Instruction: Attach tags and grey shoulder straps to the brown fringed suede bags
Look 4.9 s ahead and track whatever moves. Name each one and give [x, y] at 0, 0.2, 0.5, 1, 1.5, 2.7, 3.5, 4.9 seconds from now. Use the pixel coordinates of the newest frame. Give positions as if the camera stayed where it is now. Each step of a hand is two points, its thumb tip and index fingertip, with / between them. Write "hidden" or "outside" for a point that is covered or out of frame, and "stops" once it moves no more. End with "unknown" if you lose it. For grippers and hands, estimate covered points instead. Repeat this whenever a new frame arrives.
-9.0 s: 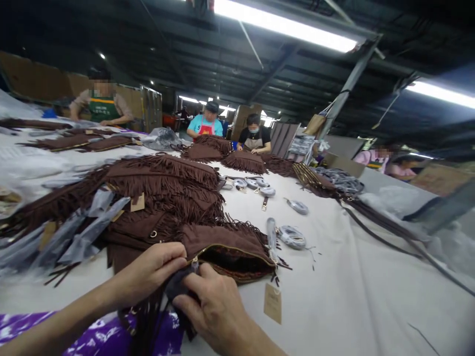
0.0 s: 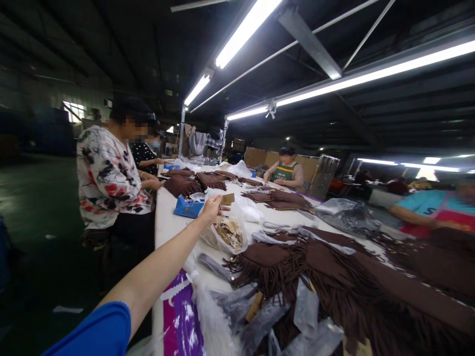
brown paper hang tag: [227, 199] [280, 236] hidden hidden hidden hidden hidden hidden
left hand: [223, 196]/[229, 200] [270, 223]/[270, 234] outside unknown

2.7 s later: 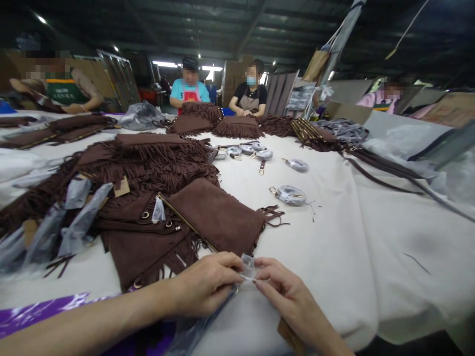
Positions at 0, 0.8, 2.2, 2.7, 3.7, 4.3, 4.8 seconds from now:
brown paper hang tag: [289, 334] hidden hidden [275, 325] [262, 278] [258, 280] [261, 298]
left hand: [228, 287]/[245, 296] [240, 274]/[237, 283] [230, 270]/[238, 270] [230, 256]/[233, 257] [247, 253]/[242, 264] [242, 249]/[243, 251] [238, 248]/[235, 244]
right hand: [259, 280]/[257, 289] [244, 296]/[228, 297] [250, 276]/[248, 290] [253, 278]/[246, 270] [245, 244]/[245, 249] [254, 246]/[253, 250] [259, 277]/[256, 270]

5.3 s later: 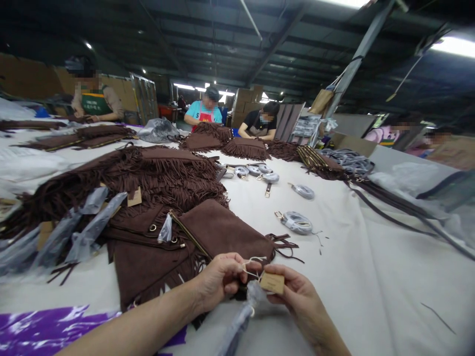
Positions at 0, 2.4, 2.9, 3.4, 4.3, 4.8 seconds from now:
left hand: [242, 274]/[242, 270] [22, 221]/[40, 220] outside outside outside [87, 276]/[117, 253]

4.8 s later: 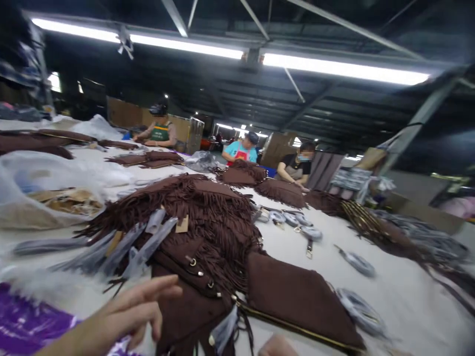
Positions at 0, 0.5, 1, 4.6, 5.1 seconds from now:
brown fringed suede bag: [297, 297] [297, 297] [302, 299] [282, 289] [281, 289]
thin clear plastic fastener: hidden [290, 355] [364, 353] hidden hidden
left hand: [154, 301]/[170, 281] outside [262, 314]/[261, 306] [307, 309]/[319, 307] [304, 309]/[319, 308]

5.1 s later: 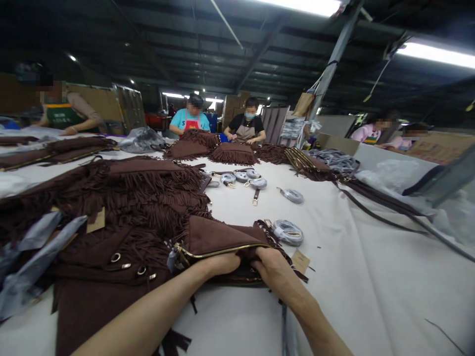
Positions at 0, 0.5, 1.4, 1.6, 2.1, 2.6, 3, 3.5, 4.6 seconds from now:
brown fringed suede bag: [223, 245] [225, 244] [230, 249] [231, 249] [230, 252] [227, 256] [228, 257] [227, 255] [218, 254]
coiled grey shoulder strap: [287, 232] [287, 232] [287, 232] [287, 233] [263, 221] [252, 231] [253, 232] [252, 233] [242, 233]
left hand: [240, 254]/[253, 247] [246, 254]/[255, 252] [269, 222]/[280, 222] [266, 225]/[272, 229] [248, 206]/[246, 214] [240, 230]/[242, 236] [241, 233]/[244, 238] [249, 248]/[247, 256] [234, 246]/[237, 246]
right hand: [257, 263]/[252, 264] [252, 259]/[249, 258] [250, 264]/[248, 267] [249, 264]/[248, 266] [251, 249]/[252, 257] [252, 248]/[255, 259] [253, 248]/[257, 260] [251, 248]/[259, 262] [257, 249]/[251, 239]

